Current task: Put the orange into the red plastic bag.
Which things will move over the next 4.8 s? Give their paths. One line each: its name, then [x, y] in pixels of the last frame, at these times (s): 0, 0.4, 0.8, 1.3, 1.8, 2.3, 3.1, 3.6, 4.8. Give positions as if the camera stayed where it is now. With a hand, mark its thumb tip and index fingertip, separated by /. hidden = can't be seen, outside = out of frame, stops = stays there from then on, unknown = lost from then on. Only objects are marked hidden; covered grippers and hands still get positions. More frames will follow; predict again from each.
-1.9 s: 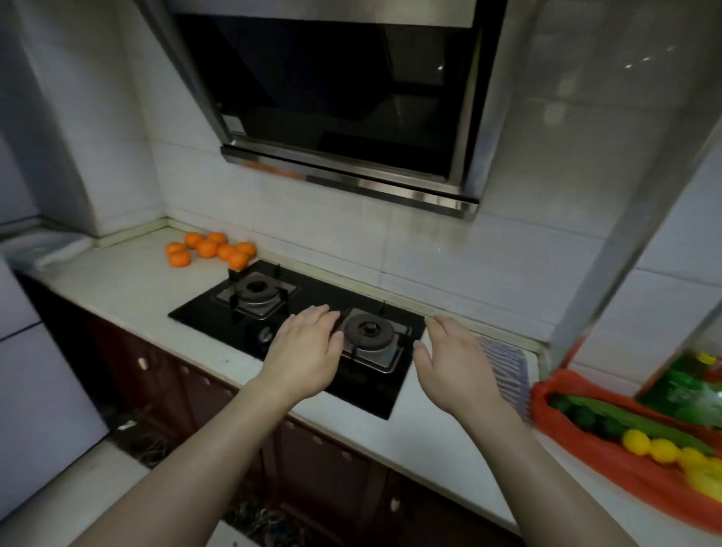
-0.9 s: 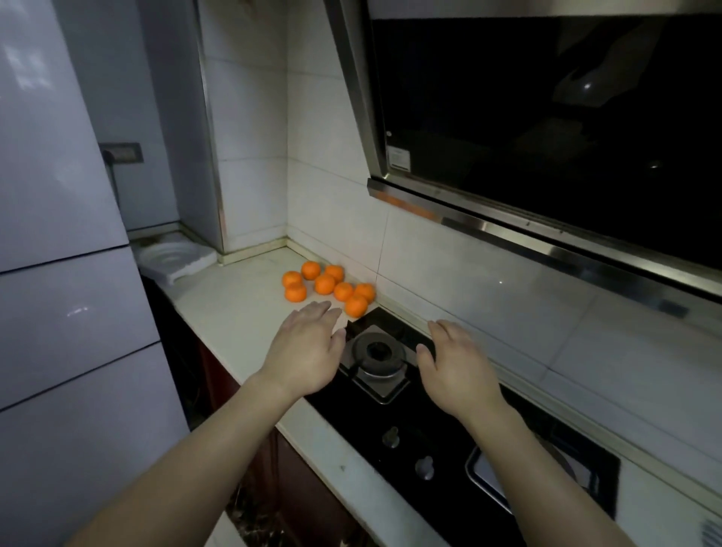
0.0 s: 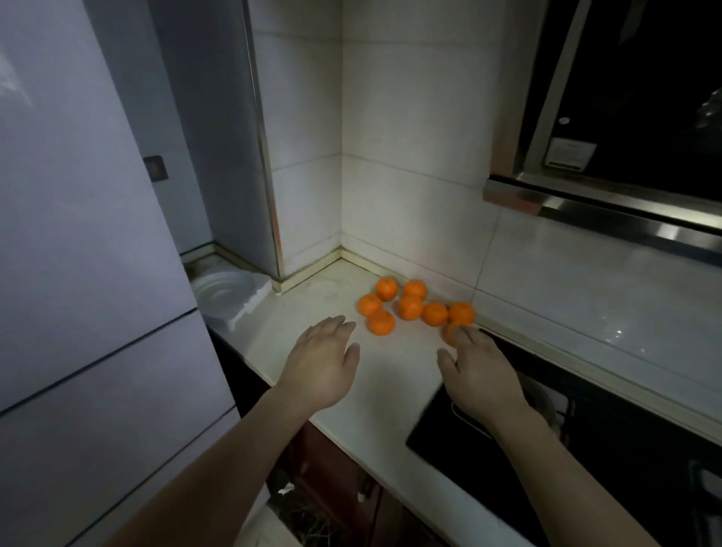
orange: [410, 307] [410, 307] [410, 307] [410, 307] [410, 307] [413, 303] [390, 276] [374, 284] outside
orange: [460, 315] [460, 315] [460, 315] [460, 315] [460, 315] [456, 311] [443, 285] [434, 299] outside
left hand: [355, 342]/[352, 318] [353, 285]/[352, 268] [362, 273]/[364, 264] [395, 280]/[398, 272] [414, 296]/[412, 287] [413, 303]/[414, 288] [387, 280]/[389, 259] [366, 293]/[375, 263] outside
right hand: [441, 350]/[449, 334] [418, 289]/[424, 289] [421, 288]/[432, 287] [441, 300]/[451, 304] [444, 304]/[456, 296] [446, 309]/[455, 295] [430, 283]/[447, 265] [409, 297]/[439, 272] outside

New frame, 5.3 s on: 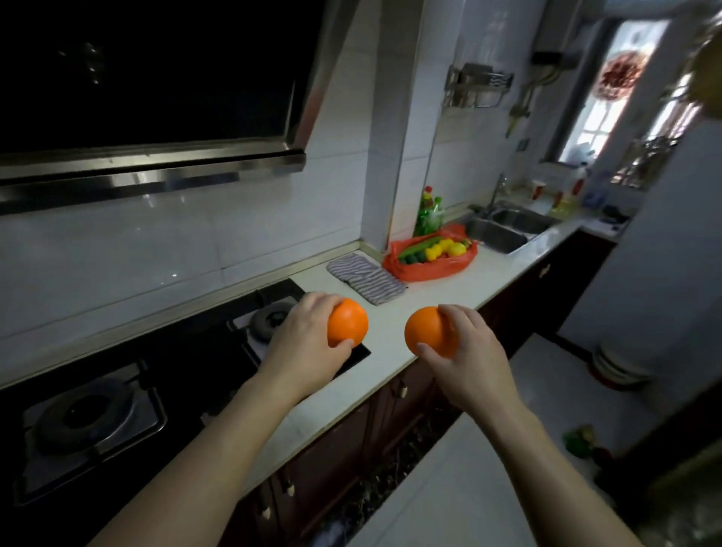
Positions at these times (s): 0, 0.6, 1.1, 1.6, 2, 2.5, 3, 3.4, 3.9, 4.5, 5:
orange: [346, 323] [415, 257] [487, 241] [494, 229] [477, 209] [451, 214] [443, 233] [435, 252] [435, 262] stops
orange: [429, 333] [475, 277] [537, 254] [539, 237] [512, 217] [471, 214] [456, 234] [449, 253] [447, 258] stops
left hand: [352, 336]/[344, 294] [419, 265]/[417, 236] [497, 246]/[490, 219] [506, 231]/[496, 210] [486, 210]/[478, 193] [461, 212]/[449, 199] [454, 228]/[440, 221] [446, 245]/[433, 241] [443, 254]/[432, 250] stops
right hand: [418, 344]/[439, 302] [465, 277]/[487, 251] [537, 252]/[553, 232] [540, 234]/[550, 216] [509, 213]/[517, 199] [474, 210]/[475, 198] [463, 228]/[456, 220] [457, 247]/[448, 240] [454, 252]/[443, 245] stops

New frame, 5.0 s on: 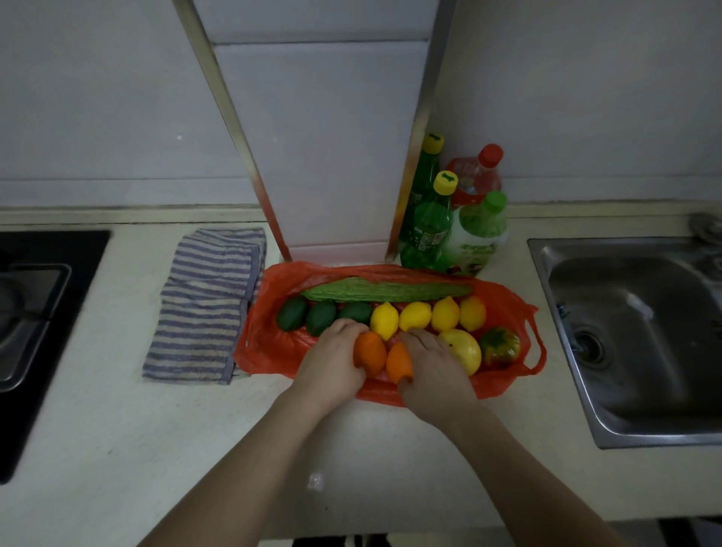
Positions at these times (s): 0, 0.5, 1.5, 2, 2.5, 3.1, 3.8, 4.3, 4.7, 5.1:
left hand: [364, 362]/[370, 322] [368, 345]/[366, 293] [140, 401]/[184, 333] outside unknown
right hand: [404, 374]/[397, 328] [424, 349]/[428, 305] [310, 445]/[346, 370] outside outside unknown

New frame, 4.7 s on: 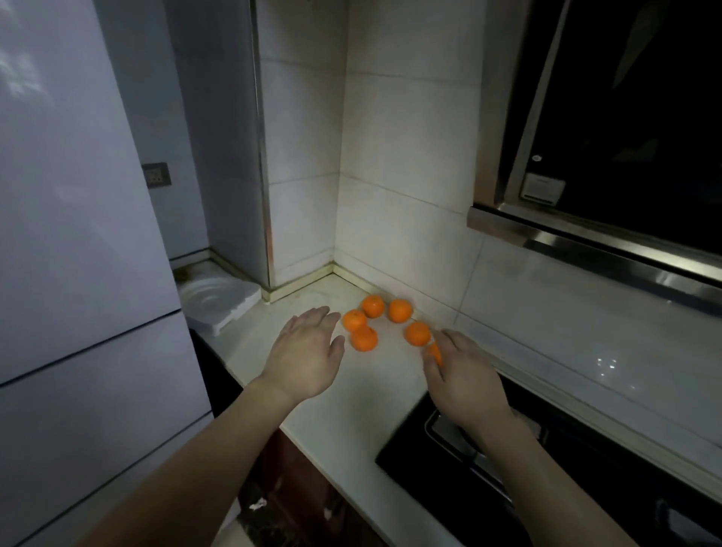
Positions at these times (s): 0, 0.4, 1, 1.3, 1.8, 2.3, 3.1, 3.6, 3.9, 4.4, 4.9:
orange: [354, 320] [354, 320] [354, 320] [354, 320] [359, 319] [354, 302] [330, 302] [345, 331] [398, 369] outside hidden
orange: [363, 338] [363, 338] [363, 338] [363, 338] [361, 337] [364, 327] [362, 330] [392, 378] [467, 451] outside hidden
left hand: [340, 335]/[337, 309] [292, 298]/[297, 281] [334, 290]/[337, 280] [354, 299]/[353, 286] [363, 319]/[362, 306] [358, 303]/[357, 290] [332, 308]/[333, 282] [343, 345]/[353, 308] [398, 392]/[413, 342] outside unknown
right hand: [428, 352]/[432, 339] [352, 322]/[368, 314] [368, 306]/[381, 300] [365, 314]/[379, 305] [351, 330]/[369, 318] [355, 324]/[371, 307] [340, 330]/[372, 305] [360, 381]/[406, 347] [426, 447]/[495, 417] outside unknown

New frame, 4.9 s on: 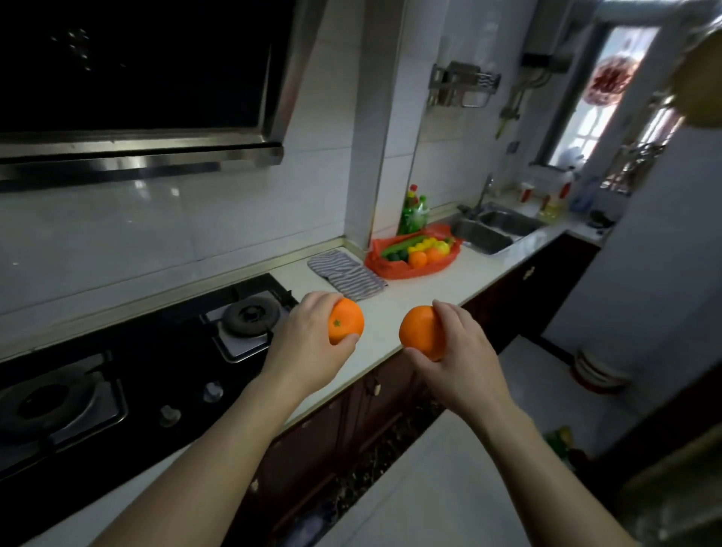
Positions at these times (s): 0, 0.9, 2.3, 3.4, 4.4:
orange: [343, 320] [416, 238] [421, 215] [397, 262] [392, 268]
orange: [422, 333] [466, 260] [448, 220] [408, 252] [402, 265]
left hand: [358, 332]/[343, 295] [424, 242]/[417, 219] [429, 217]/[418, 205] [405, 256]/[393, 251] [398, 264]/[388, 257]
right hand: [406, 347]/[436, 295] [452, 259]/[478, 234] [447, 220]/[451, 203] [410, 250]/[404, 239] [405, 264]/[395, 253]

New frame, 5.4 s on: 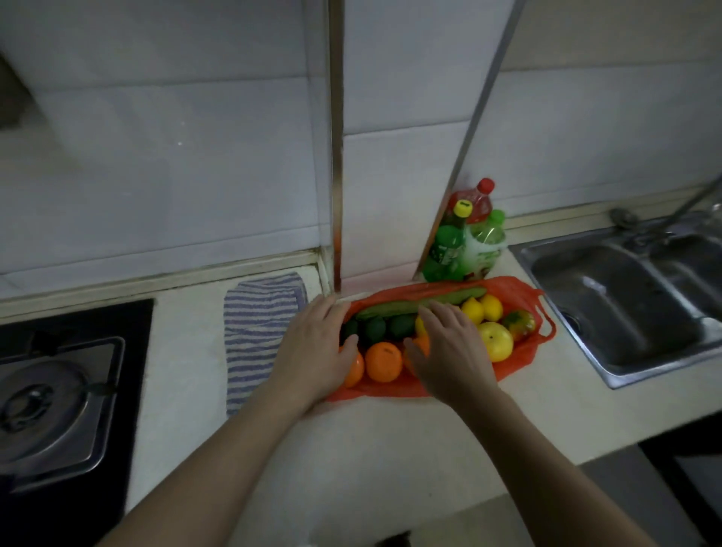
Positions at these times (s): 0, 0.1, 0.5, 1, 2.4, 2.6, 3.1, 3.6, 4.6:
left hand: [356, 330]/[348, 293] [355, 324]/[347, 289] [341, 323]/[338, 286] [395, 426]/[377, 360] unknown
right hand: [406, 338]/[423, 307] [417, 335]/[431, 306] [462, 344]/[476, 305] [601, 467]/[594, 385] unknown

